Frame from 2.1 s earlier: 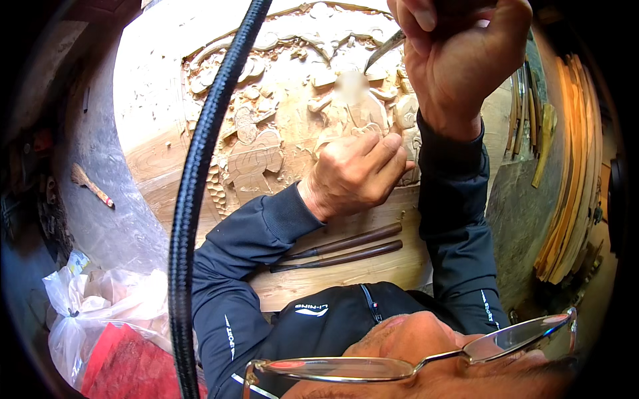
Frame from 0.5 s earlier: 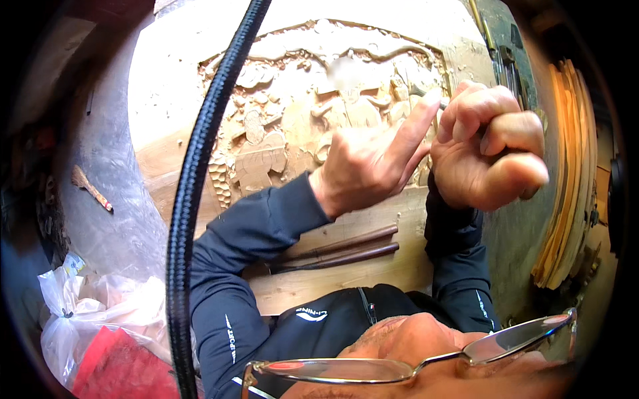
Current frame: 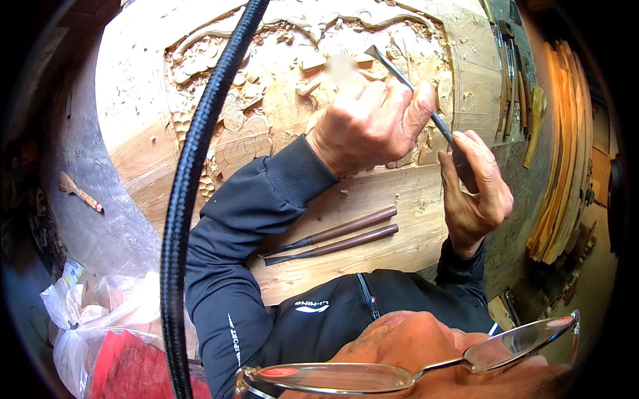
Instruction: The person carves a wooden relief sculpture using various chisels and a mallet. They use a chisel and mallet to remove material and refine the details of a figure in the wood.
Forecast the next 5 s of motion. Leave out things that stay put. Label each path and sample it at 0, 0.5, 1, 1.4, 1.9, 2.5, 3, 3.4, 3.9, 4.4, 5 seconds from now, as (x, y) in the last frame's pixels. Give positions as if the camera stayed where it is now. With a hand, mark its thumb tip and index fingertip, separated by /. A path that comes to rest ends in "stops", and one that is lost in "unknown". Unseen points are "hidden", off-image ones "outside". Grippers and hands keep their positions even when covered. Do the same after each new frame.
wood-handled chisel with curved flared blade: (435, 118) (425, 104) (424, 102) (425, 104) (422, 102) (423, 102) (421, 101) stops
left hand: (405, 100)/(426, 81) (387, 82)/(396, 68) (390, 80)/(393, 70) (386, 79)/(391, 78) (384, 78)/(390, 75) (386, 76)/(391, 74) (385, 76)/(390, 74) (387, 77)/(389, 73) (386, 76)/(390, 72) (385, 78)/(389, 77) (382, 78)/(385, 73)
right hand: (445, 148)/(461, 134) (442, 130)/(444, 107) (443, 127)/(444, 106) (443, 127)/(444, 105) (442, 127)/(441, 107) (442, 125)/(443, 106) (438, 126)/(439, 108) (437, 127)/(439, 109) (435, 125)/(437, 107) (439, 127)/(440, 108) (434, 126)/(435, 110)

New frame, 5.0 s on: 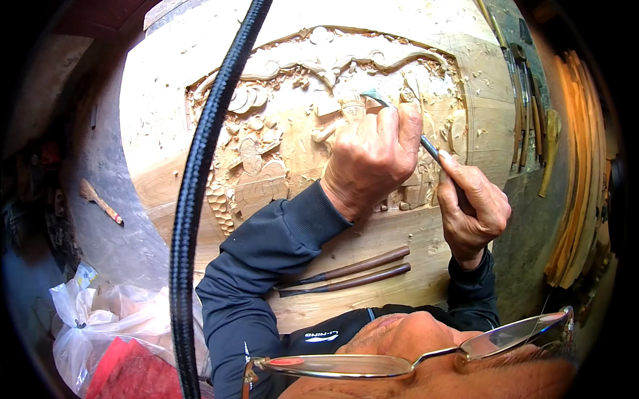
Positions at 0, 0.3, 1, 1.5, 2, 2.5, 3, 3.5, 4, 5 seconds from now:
wood-handled chisel with curved flared blade: (428, 147) (427, 145) (426, 142) (428, 143) (424, 144) (423, 142) (422, 144) (439, 142) (559, 91) (560, 81)
left hand: (395, 121)/(398, 116) (397, 119)/(398, 114) (394, 120)/(399, 115) (394, 124)/(401, 114) (395, 127)/(402, 117) (397, 123)/(400, 114) (399, 123)/(398, 117) (407, 127)/(418, 103) (412, 137)/(417, 128) (406, 136)/(406, 129)
right hand: (445, 170)/(446, 155) (442, 167)/(442, 151) (443, 165)/(444, 147) (442, 166)/(444, 148) (441, 169)/(439, 145) (443, 165)/(441, 144) (437, 167)/(437, 144) (458, 165)/(465, 143) (558, 84)/(553, 82) (562, 82)/(559, 77)

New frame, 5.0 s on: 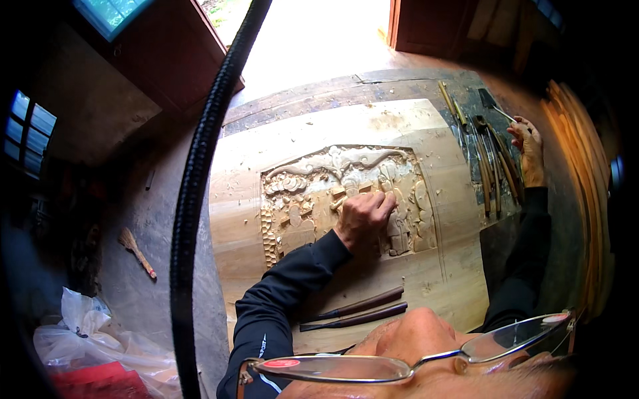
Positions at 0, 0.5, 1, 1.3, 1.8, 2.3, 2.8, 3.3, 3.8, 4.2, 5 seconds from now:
wood-handled chisel with curved flared blade: (515, 122) (491, 145) (324, 173) (307, 185) (312, 179) (314, 180) stops
left hand: (393, 205)/(391, 199) (380, 220)/(377, 201) (326, 227)/(329, 189) (324, 223)/(332, 190) (335, 206)/(324, 180) (342, 200)/(327, 180) stops
right hand: (516, 121)/(515, 118) (487, 120)/(494, 118) (293, 157)/(299, 145) (259, 190)/(257, 167) (261, 192)/(269, 179) (264, 194)/(275, 187) (264, 192)/(275, 184) (265, 192)/(275, 180) (263, 192)/(272, 179) (263, 191)/(268, 177) (265, 190)/(276, 176)

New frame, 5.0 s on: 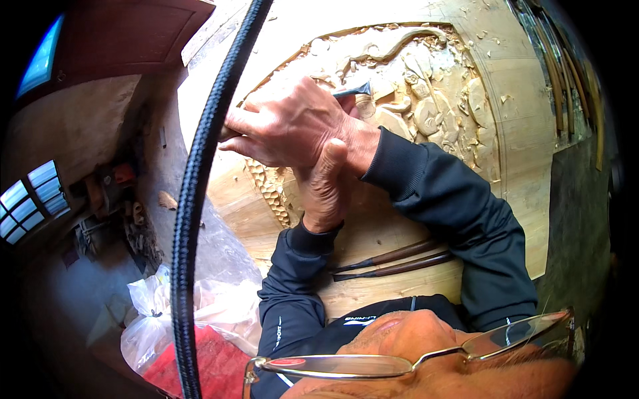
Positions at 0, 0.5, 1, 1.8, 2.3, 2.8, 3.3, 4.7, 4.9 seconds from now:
wood-handled chisel with curved flared blade: (299, 107) (297, 104) (297, 108) (296, 114) (288, 116) (286, 113) (291, 115) stops
left hand: (338, 144)/(316, 93) (335, 145)/(314, 92) (332, 154)/(310, 101) (276, 171)/(283, 101) (335, 157)/(295, 105) (327, 154)/(293, 104) (329, 154)/(296, 104) (316, 153)/(294, 105) (315, 151)/(295, 103)
right hand: (227, 149)/(238, 121) (227, 152)/(237, 124) (223, 154)/(227, 129) (238, 154)/(218, 138) (220, 155)/(210, 136) (224, 147)/(221, 134) (222, 151)/(219, 132) (224, 137)/(231, 127) (225, 136)/(231, 127)

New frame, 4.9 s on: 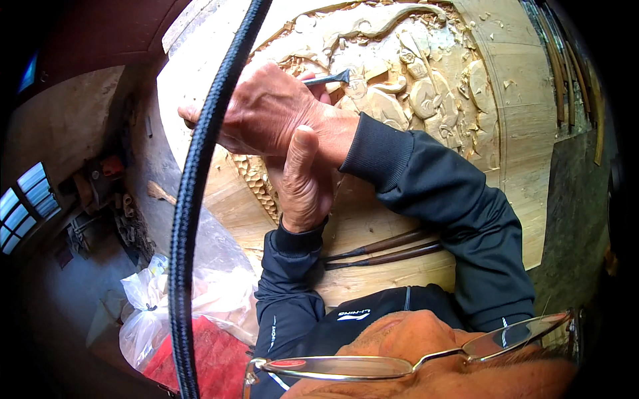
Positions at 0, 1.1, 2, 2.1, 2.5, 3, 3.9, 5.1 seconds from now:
wood-handled chisel with curved flared blade: (274, 93) (273, 91) (276, 89) (275, 88) (276, 88) (275, 98) (273, 110) (389, 178)
left hand: (299, 137)/(278, 85) (297, 139)/(279, 85) (295, 132)/(290, 84) (294, 133)/(289, 84) (295, 130)/(291, 82) (302, 139)/(280, 89) (275, 158)/(273, 97) (370, 168)/(391, 147)
right hand: (204, 124)/(210, 114) (199, 124)/(188, 114) (198, 117)/(197, 105) (199, 118)/(198, 106) (205, 120)/(209, 107) (211, 129)/(204, 119) (230, 150)/(209, 138) (356, 263)/(376, 242)

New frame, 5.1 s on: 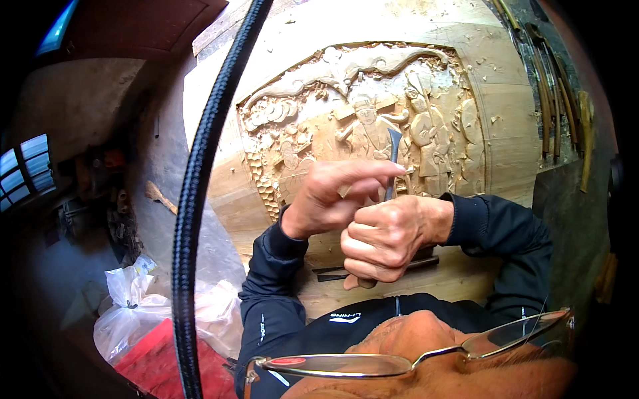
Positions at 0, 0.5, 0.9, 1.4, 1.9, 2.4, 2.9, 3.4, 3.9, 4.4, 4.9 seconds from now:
wood-handled chisel with curved flared blade: (388, 195) (407, 183) (401, 172) (399, 170) (398, 169) (396, 168) (395, 168) (413, 173) (456, 140) (480, 185) (320, 83)
left hand: (374, 184)/(394, 167) (386, 154)/(391, 141) (388, 155)/(395, 137) (388, 154)/(392, 142) (388, 153)/(390, 143) (386, 154)/(388, 143) (382, 151)/(388, 140) (387, 158)/(400, 145) (465, 198)/(486, 158) (465, 268)/(500, 127) (328, 178)/(317, 94)
right hand: (353, 269)/(373, 250) (412, 218)/(414, 191) (413, 206)/(400, 171) (409, 203)/(399, 167) (407, 205)/(397, 167) (408, 203)/(396, 166) (403, 199)/(396, 166) (430, 201)/(421, 172) (469, 164)/(465, 146) (462, 191)/(487, 167) (267, 74)/(278, 34)

